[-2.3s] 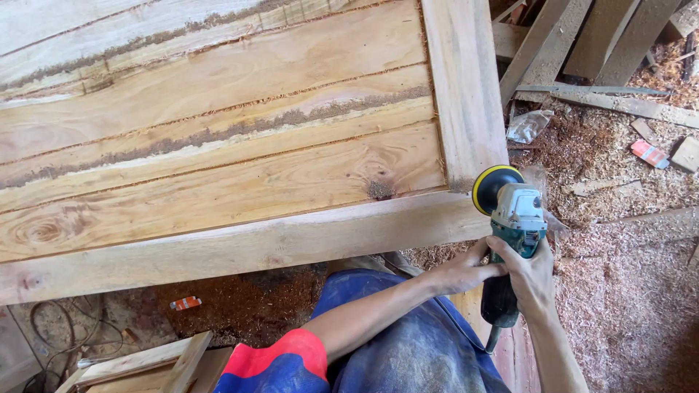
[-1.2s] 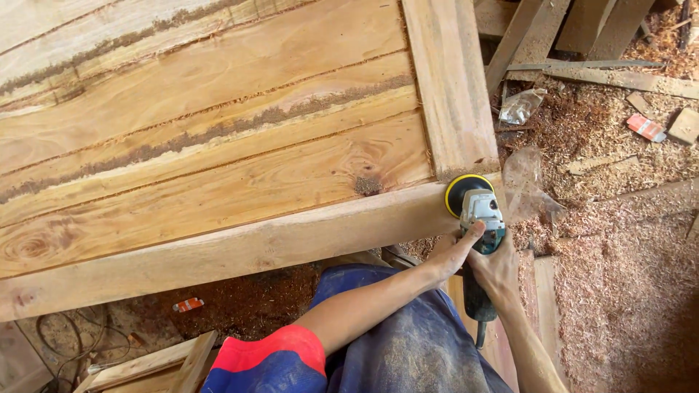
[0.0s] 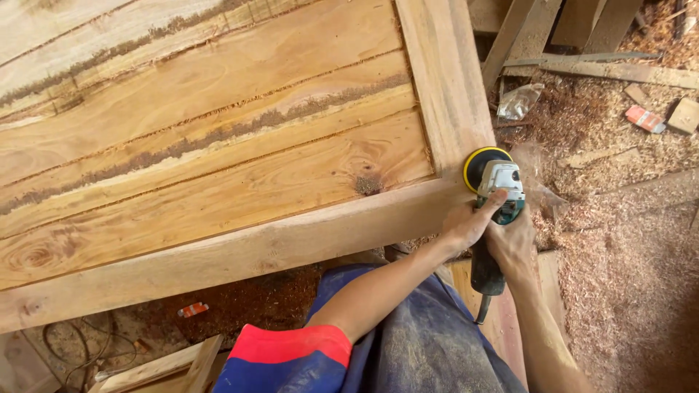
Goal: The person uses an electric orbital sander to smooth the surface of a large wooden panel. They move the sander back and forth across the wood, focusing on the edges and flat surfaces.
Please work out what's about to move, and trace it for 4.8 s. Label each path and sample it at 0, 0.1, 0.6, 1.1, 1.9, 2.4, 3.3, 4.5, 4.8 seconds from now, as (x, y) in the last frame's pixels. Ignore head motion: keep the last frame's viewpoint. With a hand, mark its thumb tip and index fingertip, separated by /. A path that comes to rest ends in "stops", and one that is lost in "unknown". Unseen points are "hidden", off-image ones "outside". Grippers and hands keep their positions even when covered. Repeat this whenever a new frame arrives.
teal electric sander with yellow disc: (500, 202) (486, 205) (503, 197) (490, 221) (486, 192) (473, 216) (467, 215) (470, 228) (455, 216)
left hand: (514, 192)/(490, 209) (496, 196)/(475, 214) (511, 185)/(486, 203) (488, 211)/(485, 225) (502, 177)/(475, 210) (488, 202)/(465, 224) (479, 202)/(453, 224) (481, 214)/(462, 240) (464, 205)/(447, 231)
right hand: (478, 208)/(504, 208) (460, 210)/(487, 208) (480, 204)/(508, 200) (470, 222)/(493, 225) (456, 190)/(484, 197) (452, 223)/(479, 227) (451, 218)/(477, 225) (451, 236)/(480, 237) (437, 221)/(466, 226)

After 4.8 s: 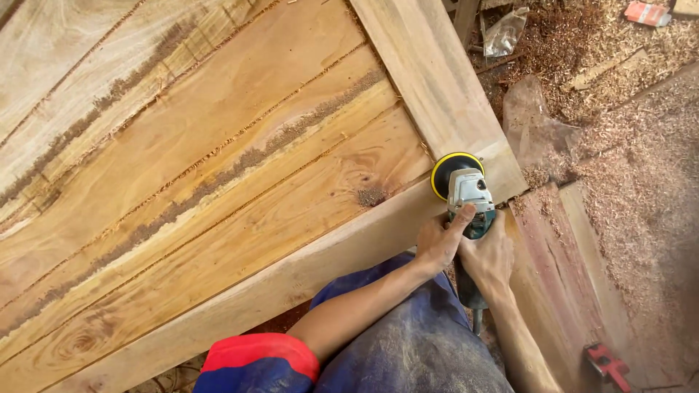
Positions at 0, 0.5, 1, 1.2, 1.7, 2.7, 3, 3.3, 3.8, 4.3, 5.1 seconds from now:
teal electric sander with yellow disc: (471, 213) (474, 208) (484, 188) (493, 192) (515, 198) (493, 214) (518, 207) (475, 119) (391, 11) (441, 119) (426, 101)
left hand: (478, 207)/(466, 229) (481, 204)/(471, 229) (476, 188)/(478, 209) (501, 190)/(483, 215) (530, 188)/(498, 213) (504, 210)/(484, 223) (540, 200)/(505, 219) (485, 101)/(462, 133) outside/(380, 42) (426, 102)/(432, 131) (413, 84)/(418, 127)
right hand: (454, 222)/(484, 216) (450, 223)/(484, 215) (458, 188)/(490, 180) (473, 198)/(502, 192) (488, 202)/(514, 205) (471, 221)/(502, 209) (496, 213)/(517, 205) (447, 129)/(484, 111) (362, 26)/(407, 16) (423, 136)/(452, 122) (406, 121)/(435, 113)

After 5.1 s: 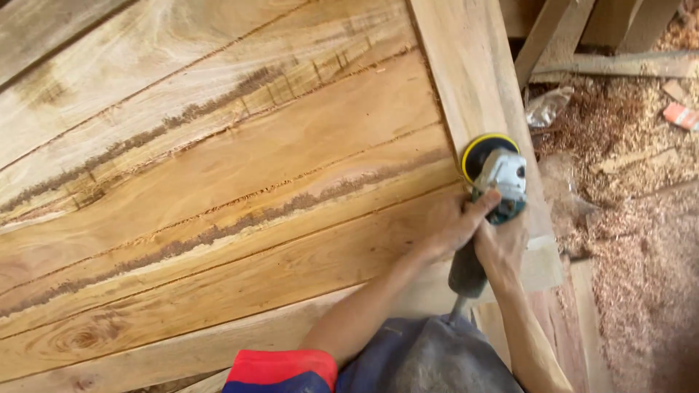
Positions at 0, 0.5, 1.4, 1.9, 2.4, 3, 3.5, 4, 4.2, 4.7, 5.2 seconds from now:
teal electric sander with yellow disc: (497, 196) (484, 209) (526, 139) (517, 89) (517, 97) outside outside (492, 2) (475, 63) outside outside
left hand: (501, 193)/(485, 219) (488, 206)/(471, 217) (552, 126)/(509, 151) (543, 69)/(496, 107) (527, 73)/(496, 120) outside outside outside/(476, 30) (463, 40)/(459, 98) outside outside
right hand: (470, 206)/(497, 202) (458, 215)/(496, 212) (491, 136)/(520, 140) (484, 88)/(512, 96) (485, 91)/(507, 106) outside outside (459, 17)/(481, 22) (445, 76)/(478, 77) outside outside

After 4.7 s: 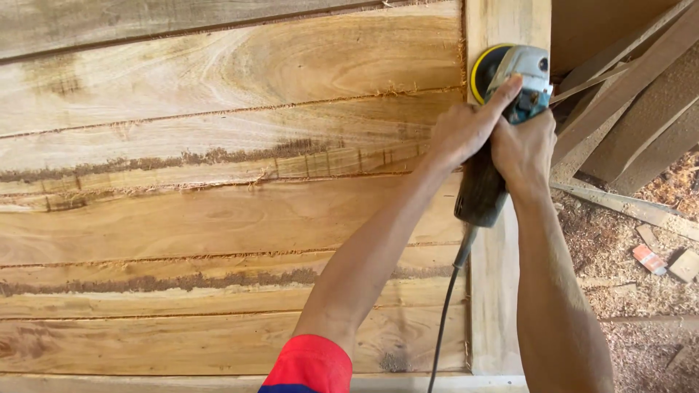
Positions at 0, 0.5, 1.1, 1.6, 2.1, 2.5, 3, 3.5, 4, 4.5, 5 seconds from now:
teal electric sander with yellow disc: (513, 105) (503, 44) (505, 78) (506, 261) (490, 302) (491, 274) outside outside outside outside outside
left hand: (529, 90)/(489, 130) (504, 9)/(476, 54) (509, 55)/(467, 94) (517, 263)/(484, 275) (498, 309)/(469, 315) (513, 290)/(467, 274) outside outside outside outside outside
right hand: (481, 106)/(498, 121) (479, 40)/(492, 62) (474, 74)/(504, 95) (474, 264)/(500, 265) (457, 294)/(472, 304) (457, 269)/(488, 274) outside/(501, 390) outside/(503, 392) outside outside outside

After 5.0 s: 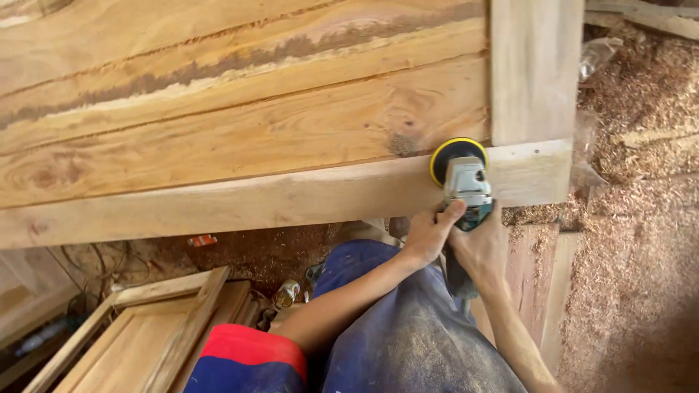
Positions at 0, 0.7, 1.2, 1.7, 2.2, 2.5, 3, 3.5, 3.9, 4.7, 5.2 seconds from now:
teal electric sander with yellow disc: (466, 204) (443, 202) (341, 219) (365, 218) (355, 239) (355, 239) (347, 247) (517, 252) (473, 250) (409, 220) (243, 232)
left hand: (467, 199)/(460, 210) (426, 201)/(434, 220) (323, 222)/(343, 221) (356, 223)/(373, 220) (349, 242)/(369, 238) (350, 246)/(366, 242) (342, 250)/(360, 241) (509, 265)/(509, 273) (473, 260)/(463, 246) (392, 228)/(408, 219) (203, 250)/(257, 228)
right hand: (439, 215)/(477, 205) (426, 213)/(465, 206) (323, 237)/(360, 217) (352, 238)/(376, 207) (337, 260)/(370, 235) (339, 260)/(368, 234) (330, 267)/(362, 243) (496, 250)/(523, 245) (447, 248)/(477, 241) (388, 227)/(420, 211) (241, 251)/(262, 218)

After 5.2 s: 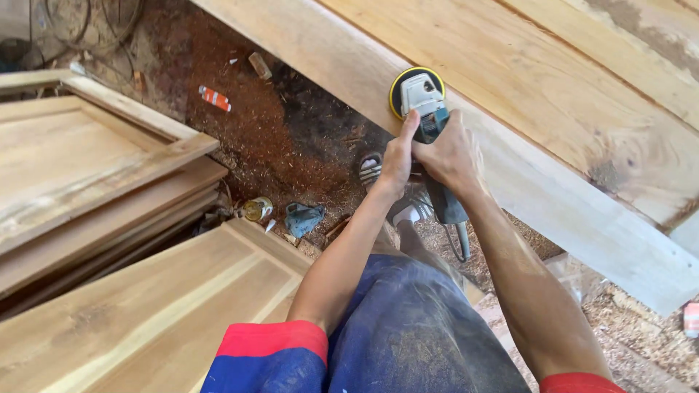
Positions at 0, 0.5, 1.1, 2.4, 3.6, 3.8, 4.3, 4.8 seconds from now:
teal electric sander with yellow disc: (429, 123) (495, 190) (457, 179) (429, 151) (408, 109) (341, 60) outside (310, 72)
left hand: (422, 106)/(428, 131) (493, 183)/(488, 199) (459, 172)/(460, 195) (428, 137)/(425, 162) (405, 85)/(399, 127) (330, 38)/(343, 81) outside (292, 41)/(312, 84)
right hand: (404, 138)/(441, 126) (461, 193)/(495, 192) (425, 187)/(464, 182) (394, 151)/(436, 156) (377, 107)/(415, 116) (309, 60)/(350, 68) outside (291, 67)/(327, 79)

